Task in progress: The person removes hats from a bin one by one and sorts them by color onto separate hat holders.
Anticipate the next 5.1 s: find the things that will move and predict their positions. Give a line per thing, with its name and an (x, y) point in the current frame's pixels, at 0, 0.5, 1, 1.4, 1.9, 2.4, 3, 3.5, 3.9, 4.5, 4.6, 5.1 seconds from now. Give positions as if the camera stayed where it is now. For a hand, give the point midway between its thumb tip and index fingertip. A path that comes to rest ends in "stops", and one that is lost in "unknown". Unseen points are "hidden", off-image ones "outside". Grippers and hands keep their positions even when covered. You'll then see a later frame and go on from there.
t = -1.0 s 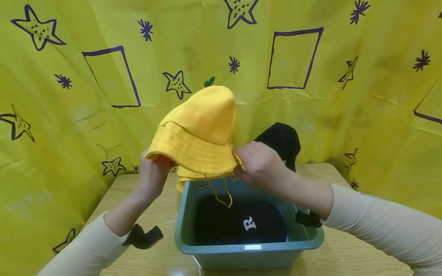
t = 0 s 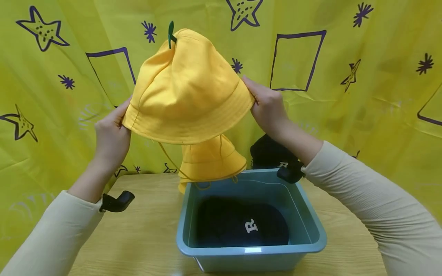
yellow bucket hat with green sprout: (188, 90) (190, 90) (198, 109) (204, 127) (206, 144) (210, 153) (210, 151) stops
left hand: (138, 102) (151, 99) (168, 117) (177, 135) (182, 153) (188, 167) (184, 174) (193, 197) (208, 230) (209, 244) stops
right hand: (245, 84) (239, 87) (235, 108) (237, 127) (238, 148) (242, 159) (246, 159) (237, 165) (220, 184) (217, 218) (218, 221) (231, 223)

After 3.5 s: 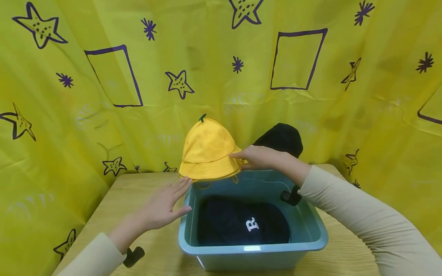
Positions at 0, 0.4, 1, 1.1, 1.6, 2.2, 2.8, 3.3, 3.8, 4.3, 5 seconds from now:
navy cap with white block R: (244, 222) (244, 222) (244, 222) (244, 222) (249, 226) (258, 216) (250, 181) (253, 167) (259, 166) (267, 133) (278, 92)
left hand: (194, 196) (210, 230) (211, 244) (211, 244) (211, 242) (211, 240) (214, 230) (231, 197) (231, 182) (239, 144) (263, 110)
right hand: (238, 164) (221, 183) (218, 217) (220, 220) (233, 222) (247, 202) (265, 154) (275, 140) (284, 139) (306, 120) (307, 114)

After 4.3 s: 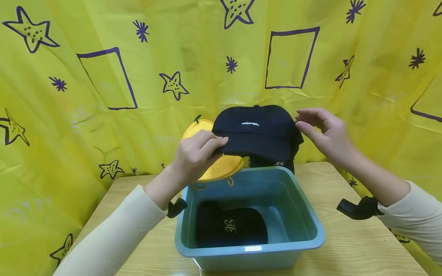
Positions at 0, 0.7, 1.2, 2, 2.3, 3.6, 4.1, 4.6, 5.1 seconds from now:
navy cap with white block R: (257, 133) (271, 91) (274, 100) (278, 124) (278, 131) (271, 138) stops
left hand: (232, 144) (256, 110) (263, 115) (272, 148) (272, 159) (269, 167) (241, 182) (214, 202) (201, 230)
right hand: (298, 119) (300, 113) (299, 121) (300, 145) (299, 156) (299, 167) (286, 161) (260, 165) (231, 181)

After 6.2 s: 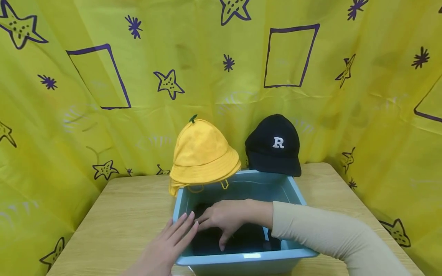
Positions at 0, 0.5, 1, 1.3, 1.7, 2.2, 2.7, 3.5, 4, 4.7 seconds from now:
black cap with gothic R: (231, 237) (234, 238) (237, 236) (235, 227) (235, 211) (239, 185) (237, 185) (244, 125) (255, 85) (271, 81)
left hand: (202, 250) (203, 251) (203, 250) (204, 249) (204, 249) (200, 219) (224, 191) (221, 137) (239, 98) (254, 104)
right hand: (209, 240) (218, 244) (224, 233) (227, 215) (240, 190) (252, 156) (254, 151) (273, 152) (295, 93) (306, 97)

